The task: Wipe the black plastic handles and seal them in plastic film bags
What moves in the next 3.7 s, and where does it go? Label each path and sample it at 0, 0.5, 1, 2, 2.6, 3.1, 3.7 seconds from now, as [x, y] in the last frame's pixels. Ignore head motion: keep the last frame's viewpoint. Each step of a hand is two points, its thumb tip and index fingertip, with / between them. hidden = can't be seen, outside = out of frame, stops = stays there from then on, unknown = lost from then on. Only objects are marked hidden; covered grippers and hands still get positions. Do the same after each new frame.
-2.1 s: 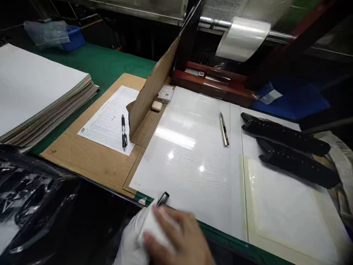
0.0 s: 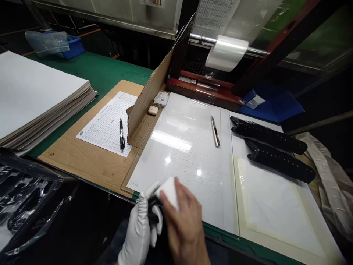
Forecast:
white sponge pad: [168, 192] [184, 203] [181, 210] [171, 198] [168, 199] [155, 219] [150, 208]
curved black plastic handle: [154, 208] [163, 204] [160, 209] [157, 215] [152, 218] hidden hidden
left hand: [149, 191]/[159, 186] [153, 193]/[163, 191] [158, 196]/[163, 190] [165, 208]/[163, 202] [161, 212]/[160, 208] [183, 224]/[180, 219] [163, 201]/[165, 197]
right hand: [176, 209]/[164, 190] [189, 207]/[182, 189] [184, 221]/[175, 202] [183, 207]/[167, 192] [184, 209]/[169, 194] [181, 250]/[177, 214] [162, 217]/[147, 203]

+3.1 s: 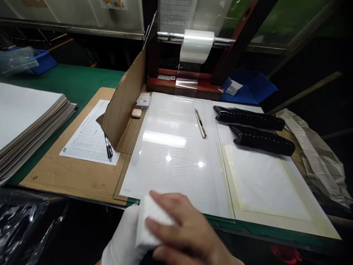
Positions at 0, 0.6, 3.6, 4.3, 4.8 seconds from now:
white sponge pad: [151, 222] [145, 213] hidden [136, 137] [136, 137]
roll of clear plastic film: [197, 46] [197, 46] [197, 46] [197, 46] [200, 37]
left hand: [172, 222]/[172, 217] [154, 204]/[156, 198] unknown
right hand: [167, 249]/[157, 215] [154, 219]/[135, 209] unknown

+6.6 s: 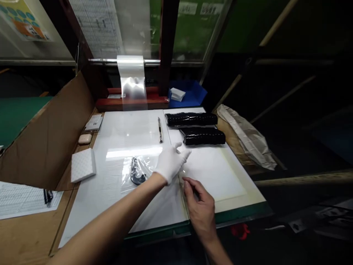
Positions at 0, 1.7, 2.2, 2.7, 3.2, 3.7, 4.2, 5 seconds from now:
white sponge pad: [83, 165] [108, 237] [119, 223] [127, 214] [123, 221] [133, 208] [117, 228] [138, 211]
curved black plastic handle: hidden hidden [97, 254] [104, 259] [101, 263] [103, 253] [97, 261] [112, 239]
right hand: [187, 184]/[183, 180] [105, 250]/[92, 230] [106, 257]/[90, 241] [109, 255]/[95, 248] [112, 248]/[95, 243] [123, 228]/[111, 216] [115, 247]/[88, 247] [130, 235]/[115, 220]

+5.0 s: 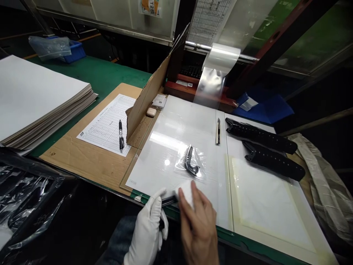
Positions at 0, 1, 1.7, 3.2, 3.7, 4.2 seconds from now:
white sponge pad: [186, 194] [183, 209] [173, 202] [160, 217] [168, 197] [171, 187]
curved black plastic handle: [167, 204] [166, 209] [159, 217] hidden [147, 214] [149, 211]
left hand: [160, 195]/[165, 193] [161, 191]/[164, 189] [166, 215]/[165, 205] [169, 216]/[166, 201] [164, 212]/[166, 202] [160, 208]/[162, 195]
right hand: [185, 210]/[179, 191] [186, 216]/[179, 199] [183, 211]/[171, 195] [166, 227]/[157, 211] [162, 218]/[148, 208] [164, 209]/[154, 193]

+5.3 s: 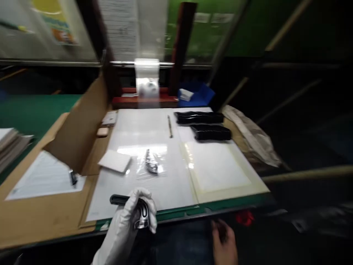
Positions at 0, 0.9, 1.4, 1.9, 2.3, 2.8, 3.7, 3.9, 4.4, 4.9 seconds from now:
curved black plastic handle: [132, 207] [256, 209] outside [173, 200] [151, 148] [149, 147] [154, 162] stops
utility knife: [170, 127] [170, 127] [170, 127] [170, 127] [170, 127] [170, 127] [170, 127] [170, 127] [170, 122] [177, 128]
clear plastic film sheet: [151, 163] [151, 163] [151, 163] [151, 163] [151, 163] [151, 162] [153, 174] [154, 174] [156, 175] [152, 171]

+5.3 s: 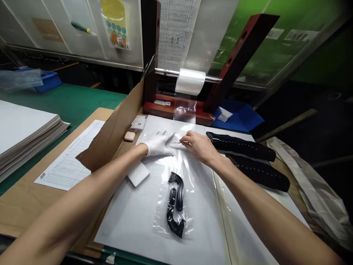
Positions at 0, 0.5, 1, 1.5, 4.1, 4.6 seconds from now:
utility knife: [182, 143] [205, 153] [192, 181] stops
left hand: [176, 145]/[176, 136] [178, 145]/[178, 136] [183, 153]/[183, 145] [171, 217]/[175, 221] outside unknown
right hand: [183, 141]/[179, 143] [203, 152]/[198, 150] [193, 165]/[193, 167] [197, 219]/[190, 223] unknown

